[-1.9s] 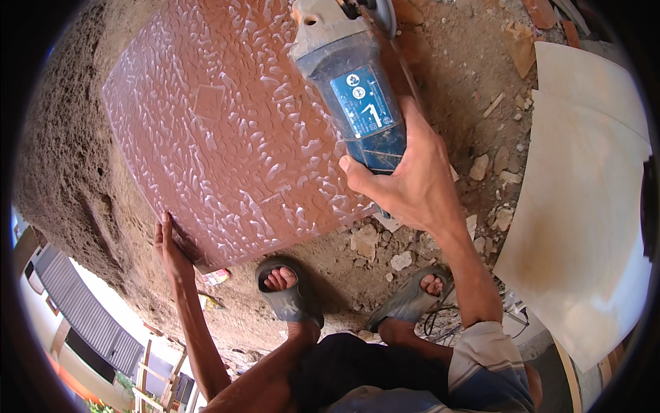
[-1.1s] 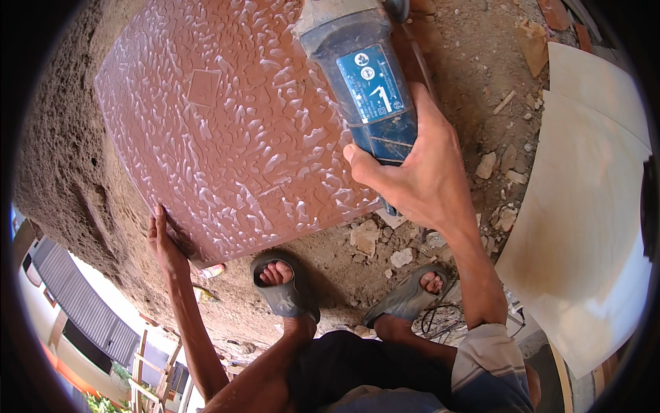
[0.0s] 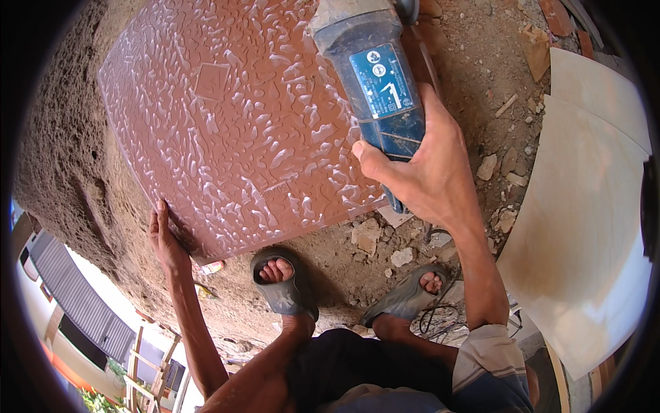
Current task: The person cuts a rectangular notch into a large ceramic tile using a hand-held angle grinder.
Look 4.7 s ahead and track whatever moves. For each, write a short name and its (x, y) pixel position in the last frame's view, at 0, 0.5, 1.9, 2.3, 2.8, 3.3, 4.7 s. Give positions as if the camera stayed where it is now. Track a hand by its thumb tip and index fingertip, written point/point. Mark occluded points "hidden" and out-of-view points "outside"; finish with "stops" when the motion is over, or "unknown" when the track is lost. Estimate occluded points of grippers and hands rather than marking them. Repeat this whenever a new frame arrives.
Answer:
blue angle grinder: (376, 70) (379, 69) (380, 87) (380, 88) (381, 89) (382, 90) (385, 78)
right hand: (365, 151)/(386, 109) (368, 150)/(387, 112) (373, 167)/(392, 131) (374, 169)/(392, 135) (374, 169)/(394, 135) (372, 172)/(395, 132) (373, 158)/(396, 121)

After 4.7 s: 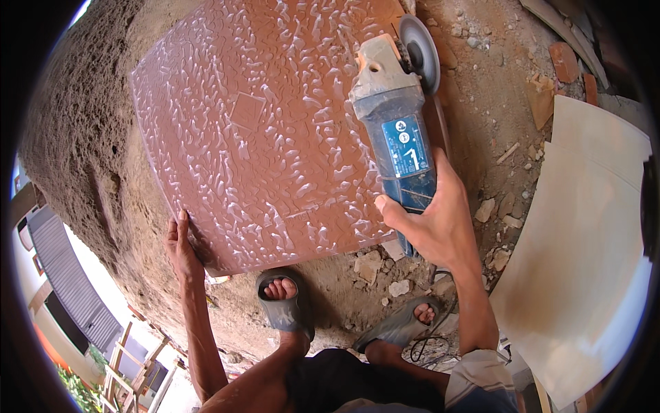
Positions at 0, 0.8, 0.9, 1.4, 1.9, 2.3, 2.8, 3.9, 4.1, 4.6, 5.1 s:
blue angle grinder: (400, 129) (401, 118) (400, 118) (396, 118) (396, 115) (394, 115) (395, 112) (512, 118) (523, 74) (414, 87) (309, 63)
large ceramic tile with brown textured back: (276, 126) (280, 122) (280, 121) (277, 123) (277, 123) (278, 124) (277, 122) (278, 120) (274, 122) (288, 133) (312, 137)
left hand: (182, 213)/(189, 218) (188, 216)/(193, 214) (188, 217)/(193, 215) (188, 218)/(194, 215) (189, 218)/(195, 216) (189, 217)/(194, 216) (190, 218)/(196, 215) (202, 230)/(208, 225) (225, 251)/(231, 244) (270, 268)/(301, 272) (224, 266)/(233, 262)
right hand: (383, 200)/(406, 168) (383, 186)/(404, 152) (381, 185)/(404, 150) (380, 183)/(405, 148) (379, 181)/(405, 143) (379, 179)/(404, 144) (379, 179)/(404, 145) (468, 196)/(489, 153) (468, 159)/(493, 119) (361, 186)/(401, 127) (258, 169)/(306, 114)

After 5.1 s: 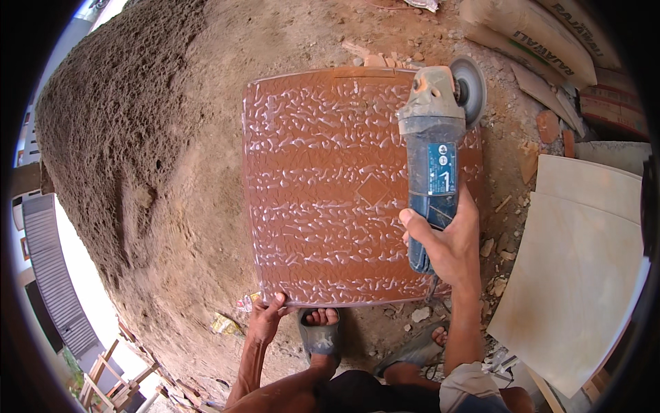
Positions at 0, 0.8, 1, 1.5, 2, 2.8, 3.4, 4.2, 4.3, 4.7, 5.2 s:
blue angle grinder: (435, 157) (285, 147) (290, 143) stops
left hand: (279, 295)/(285, 292) (325, 316)/(334, 318) (326, 315)/(335, 321) (326, 313)/(336, 324) (326, 313)/(335, 325) (327, 315)/(336, 324) stops
right hand: (403, 214)/(421, 184) (282, 195)/(305, 171) (284, 189)/(309, 167) (286, 188)/(310, 165) (286, 185)/(305, 167) (285, 188)/(303, 170) (284, 188)/(302, 171) (282, 183)/(305, 164) stops

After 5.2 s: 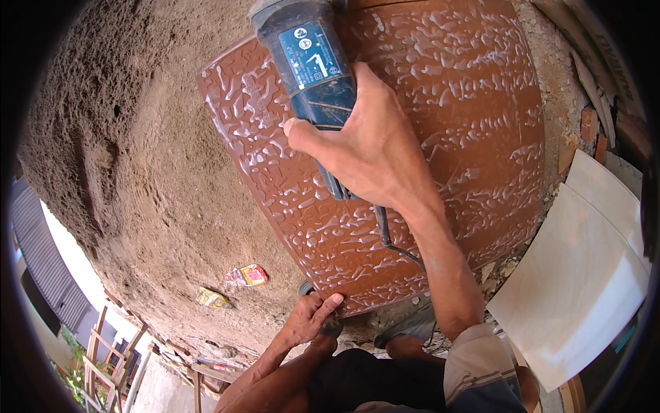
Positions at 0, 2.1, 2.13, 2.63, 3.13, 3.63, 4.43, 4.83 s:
blue angle grinder: (307, 57) (420, 29) stops
left hand: (337, 297)/(341, 300) (313, 290)/(317, 293) (313, 290)/(317, 293) (316, 290)/(320, 293) (315, 290)/(317, 299) (319, 291)/(323, 292) stops
right hand: (299, 129)/(333, 101) (409, 93)/(428, 73) stops

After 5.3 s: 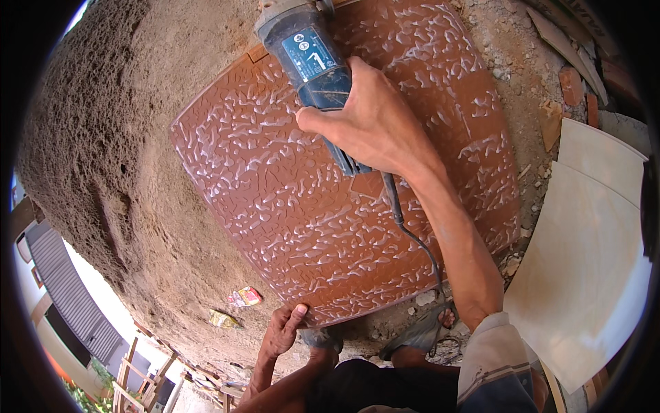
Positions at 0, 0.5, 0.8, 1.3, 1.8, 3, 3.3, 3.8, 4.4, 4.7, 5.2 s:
blue angle grinder: (307, 58) (309, 59) (311, 60) (316, 64) (544, 91) (585, 236) (626, 262) hidden hidden (574, 393) (574, 260)
large ceramic tile with brown textured back: (356, 176) (357, 175) (359, 174) (358, 167) (371, 160) (363, 154) (360, 155) (362, 148) (356, 154) stops
left hand: (301, 306)/(311, 313) (302, 306)/(312, 309) (303, 305)/(312, 309) (303, 301)/(312, 305) (211, 175)/(179, 160) (285, 143)/(247, 111) (396, 284)/(412, 262) (396, 274)/(413, 254) outside/(574, 405) outside/(572, 361) (467, 334)/(475, 281)
right hand: (308, 122)/(330, 101) (310, 123)/(334, 101) (309, 123)/(333, 101) (314, 131)/(333, 93) (524, 239)/(532, 129) (528, 332)/(555, 251) (565, 337)/(589, 275) (565, 398)/(597, 344) outside/(562, 388) outside/(563, 365) (518, 314)/(561, 269)

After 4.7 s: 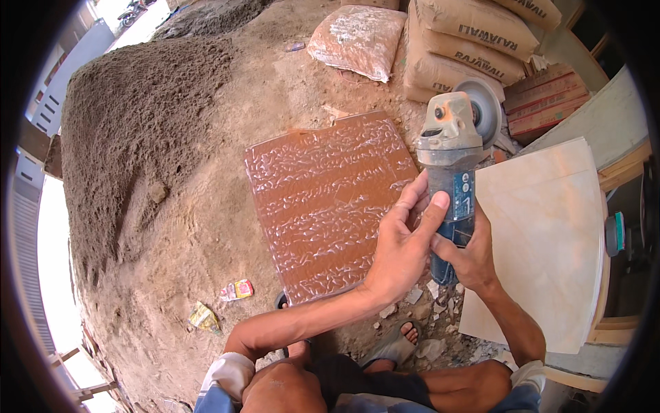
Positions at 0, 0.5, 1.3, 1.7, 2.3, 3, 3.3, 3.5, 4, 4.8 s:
large ceramic tile with brown textured back: (333, 206) (333, 206) (333, 206) (340, 207) (342, 206) (339, 206) (339, 208) (341, 209) (339, 225) (336, 182)
left hand: (444, 197)/(432, 173) (410, 266)/(403, 228) (266, 264)/(248, 255) (260, 248)/(265, 250) (262, 234)/(270, 239) (259, 236)/(268, 238) (261, 237)/(269, 236) (264, 233)/(272, 232) (269, 243)/(277, 242) (190, 186)/(212, 179)
right hand: (431, 237)/(443, 190) (430, 225)/(449, 201) (441, 199)/(460, 186) (440, 199)/(459, 186) (442, 197)/(462, 184) (438, 190)/(453, 185) (443, 186)/(460, 176) (430, 202)/(440, 193) (435, 209)/(436, 212) (501, 129)/(464, 129)

